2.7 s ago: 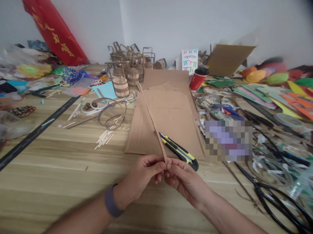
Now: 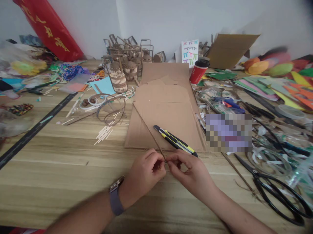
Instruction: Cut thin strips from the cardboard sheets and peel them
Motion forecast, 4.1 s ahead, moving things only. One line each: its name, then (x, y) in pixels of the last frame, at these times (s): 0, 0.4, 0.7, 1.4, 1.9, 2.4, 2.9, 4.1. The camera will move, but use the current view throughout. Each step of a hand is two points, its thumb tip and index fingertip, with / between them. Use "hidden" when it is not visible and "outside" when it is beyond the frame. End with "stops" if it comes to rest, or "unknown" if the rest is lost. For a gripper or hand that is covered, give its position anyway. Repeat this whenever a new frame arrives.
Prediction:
thin corrugated cardboard strip: (151, 133) (151, 134) (154, 134) (165, 134) (160, 131) (160, 133) (159, 130) (157, 133)
left hand: (158, 162)/(162, 166) (158, 165)/(163, 169) (157, 168)/(163, 171) (157, 168)/(162, 171) (159, 169)/(164, 174) (162, 169)/(162, 175) (160, 168)/(162, 171) (158, 165)/(160, 169)
right hand: (170, 162)/(166, 166) (168, 163)/(170, 169) (170, 168)/(169, 171) (169, 169)/(169, 171) (172, 170)/(170, 171) (167, 171)/(167, 172) (167, 170)/(169, 172) (168, 168)/(171, 168)

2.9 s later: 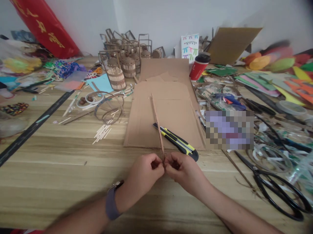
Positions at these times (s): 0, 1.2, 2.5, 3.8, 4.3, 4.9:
thin corrugated cardboard strip: (158, 128) (156, 131) (151, 132) (160, 135) (164, 136) (162, 136)
left hand: (160, 166)/(161, 170) (157, 164)/(160, 168) (165, 163)/(163, 167) (166, 168)/(163, 168) (160, 161)/(160, 172) (160, 157)/(161, 166)
right hand: (166, 169)/(169, 171) (168, 166)/(171, 167) (171, 162)/(167, 165) (174, 166)/(174, 170) (178, 163)/(177, 168) (171, 180)/(168, 166)

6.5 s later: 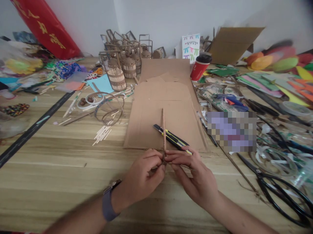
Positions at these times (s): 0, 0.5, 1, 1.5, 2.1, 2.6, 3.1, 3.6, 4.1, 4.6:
thin corrugated cardboard strip: (164, 140) (163, 140) (167, 143) (165, 144) (166, 146) (167, 148) (164, 150) (165, 151) (165, 152) (164, 154)
thin cardboard liner strip: (178, 165) (178, 167) (185, 156) (184, 167) (191, 160) (195, 158) (197, 174) (203, 162) (210, 167) (214, 176)
left hand: (163, 164)/(162, 176) (163, 161)/(165, 170) (162, 165)/(159, 176) (162, 162)/(163, 171) (165, 163)/(164, 169) (162, 164)/(161, 175) (163, 162)/(165, 171) (164, 166)/(162, 173) (163, 164)/(162, 174) (165, 163)/(163, 171)
right hand: (174, 163)/(172, 166) (174, 164)/(172, 168) (180, 157)/(176, 159) (171, 163)/(167, 165) (176, 159)/(171, 161) (177, 158)/(171, 159) (168, 165)/(168, 165) (176, 160)/(172, 161) (174, 162)/(170, 163) (172, 165)/(171, 166)

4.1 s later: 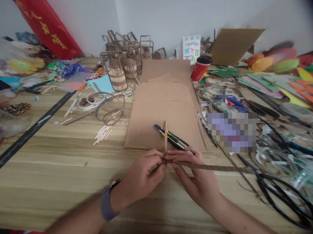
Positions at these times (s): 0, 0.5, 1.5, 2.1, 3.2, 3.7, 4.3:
thin corrugated cardboard strip: (165, 152) (164, 153) (163, 154) (163, 155) (164, 157) (165, 157) (166, 160)
thin cardboard liner strip: (209, 167) (214, 176) (211, 180) (231, 180) (233, 190) (233, 188) (234, 168)
left hand: (163, 164)/(162, 174) (165, 163)/(163, 170) (163, 163)/(162, 174) (166, 165)/(160, 173) (164, 167)/(159, 177) (166, 166)/(160, 172) (163, 170)/(159, 179)

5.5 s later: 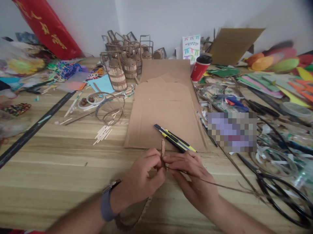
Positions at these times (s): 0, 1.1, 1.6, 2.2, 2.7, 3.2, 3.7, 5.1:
thin corrugated cardboard strip: (163, 165) (146, 198) (147, 195) (143, 205) (148, 199) (155, 200) (150, 201) (149, 202)
thin cardboard liner strip: (220, 186) (219, 189) (198, 154) (216, 188) (230, 176) (228, 172) (231, 170) (231, 177)
left hand: (162, 166)/(159, 176) (156, 165)/(155, 170) (161, 165)/(159, 167) (158, 167)/(156, 174) (161, 163)/(159, 168) (157, 163)/(158, 171) (162, 160)/(168, 165) (160, 159)/(166, 163)
right hand: (172, 167)/(169, 170) (171, 167)/(167, 169) (176, 158)/(174, 159) (171, 167)/(168, 170) (174, 166)/(172, 168) (172, 164)/(169, 165) (173, 165)/(170, 165) (173, 165)/(171, 167)

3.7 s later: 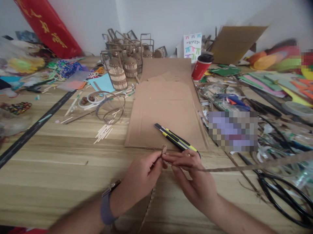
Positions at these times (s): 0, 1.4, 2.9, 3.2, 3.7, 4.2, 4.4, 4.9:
thin corrugated cardboard strip: (151, 200) (149, 201) (137, 217) (129, 186) (89, 102) (96, 104) (100, 108) (100, 110)
thin cardboard liner strip: (232, 169) (233, 177) (187, 144) (205, 140) (252, 96) (249, 101) (247, 102) (254, 103)
left hand: (162, 159)/(168, 164) (161, 158)/(167, 163) (173, 175)/(178, 168) (134, 183)/(138, 193) (88, 110)/(90, 120) (95, 111)/(96, 121) (96, 113)/(95, 112) (132, 147)/(134, 139)
right hand: (174, 164)/(171, 165) (174, 165)/(172, 167) (184, 147)/(184, 156) (220, 126)/(214, 130) (246, 126)/(235, 135) (243, 133)/(238, 142) (241, 130)/(234, 138) (258, 117)/(247, 118)

